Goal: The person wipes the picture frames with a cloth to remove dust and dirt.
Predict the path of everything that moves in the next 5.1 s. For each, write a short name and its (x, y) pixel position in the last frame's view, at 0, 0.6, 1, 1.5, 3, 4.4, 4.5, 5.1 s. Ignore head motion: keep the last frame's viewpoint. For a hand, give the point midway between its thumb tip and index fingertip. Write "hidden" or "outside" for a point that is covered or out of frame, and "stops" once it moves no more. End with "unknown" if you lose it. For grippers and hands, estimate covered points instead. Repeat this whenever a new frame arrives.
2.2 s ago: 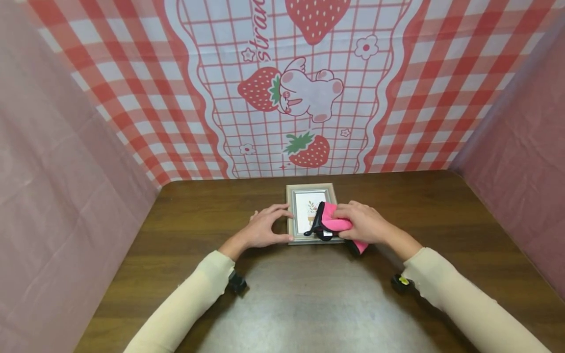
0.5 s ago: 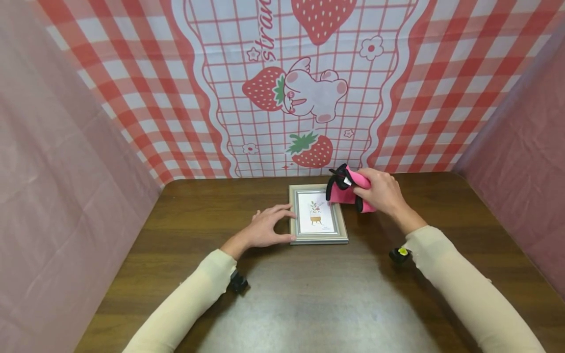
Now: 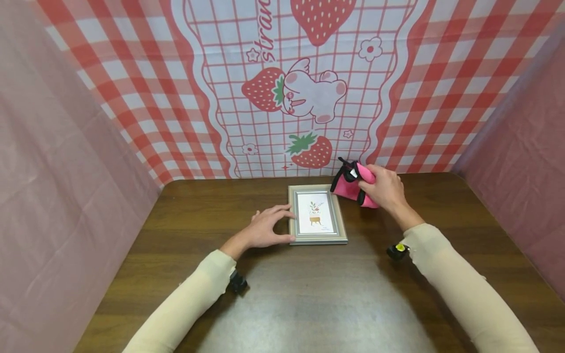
pink cloth with black trim: (356, 183) (357, 184) (353, 188) (348, 193) (350, 205) (351, 214) (351, 214) (350, 202)
right hand: (366, 176) (362, 179) (355, 182) (344, 182) (348, 196) (349, 204) (349, 204) (350, 192)

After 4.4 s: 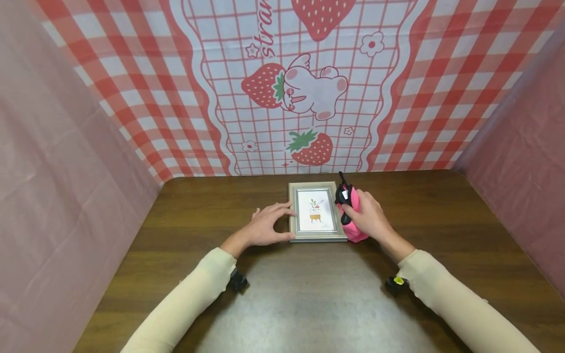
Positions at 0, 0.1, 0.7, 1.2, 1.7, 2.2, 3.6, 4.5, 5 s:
pink cloth with black trim: (351, 212) (351, 212) (350, 199) (347, 191) (345, 187) (345, 191) (350, 218) (350, 218) (349, 209)
right hand: (350, 202) (350, 201) (350, 190) (349, 181) (346, 178) (346, 183) (350, 211) (350, 212) (348, 201)

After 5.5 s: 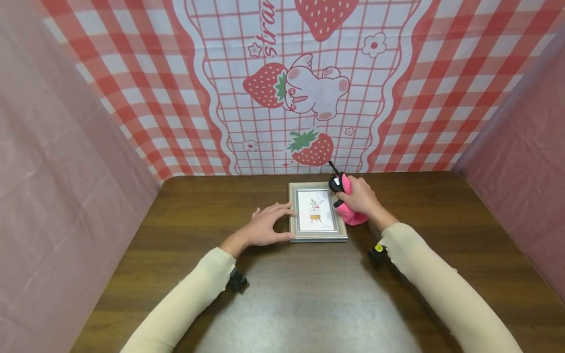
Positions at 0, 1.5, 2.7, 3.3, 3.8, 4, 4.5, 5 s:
pink cloth with black trim: (347, 199) (349, 180) (336, 171) (332, 178) (329, 183) stops
right hand: (346, 190) (348, 171) (345, 165) (336, 182) (334, 191) stops

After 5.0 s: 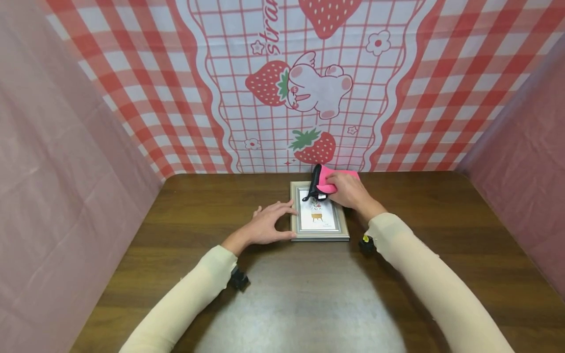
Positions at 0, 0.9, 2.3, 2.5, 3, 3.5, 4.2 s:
pink cloth with black trim: (328, 181) (306, 182) (322, 183) (325, 183) (327, 183) (325, 182) (304, 181)
right hand: (333, 189) (307, 191) (329, 191) (331, 190) (333, 189) (330, 190) (309, 191)

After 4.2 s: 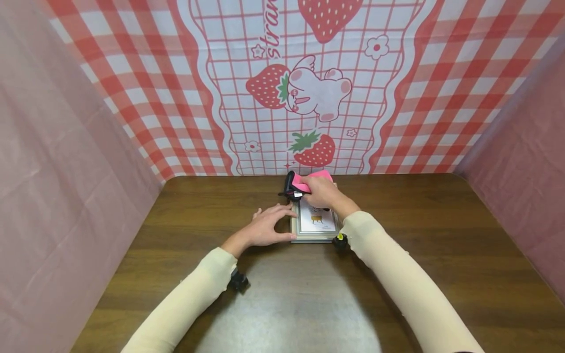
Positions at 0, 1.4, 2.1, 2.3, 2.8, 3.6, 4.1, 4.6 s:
pink cloth with black trim: (304, 183) (321, 184) (321, 178) (321, 176) (322, 176) (322, 176) (310, 177) (298, 179)
right hand: (309, 193) (326, 192) (330, 178) (331, 174) (328, 178) (327, 182) (315, 180) (299, 179)

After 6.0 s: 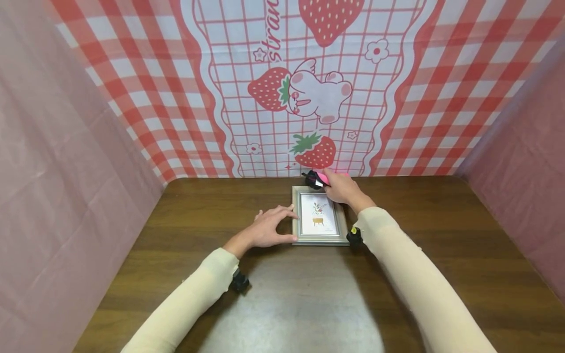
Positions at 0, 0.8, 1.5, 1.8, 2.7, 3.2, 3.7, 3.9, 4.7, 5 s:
pink cloth with black trim: (323, 178) (311, 180) (299, 181) (300, 181) (322, 179) (327, 176) (345, 183) (352, 190) (376, 209) (382, 218)
right hand: (328, 181) (312, 183) (300, 182) (302, 181) (327, 182) (336, 173) (358, 181) (365, 187) (384, 213) (387, 225)

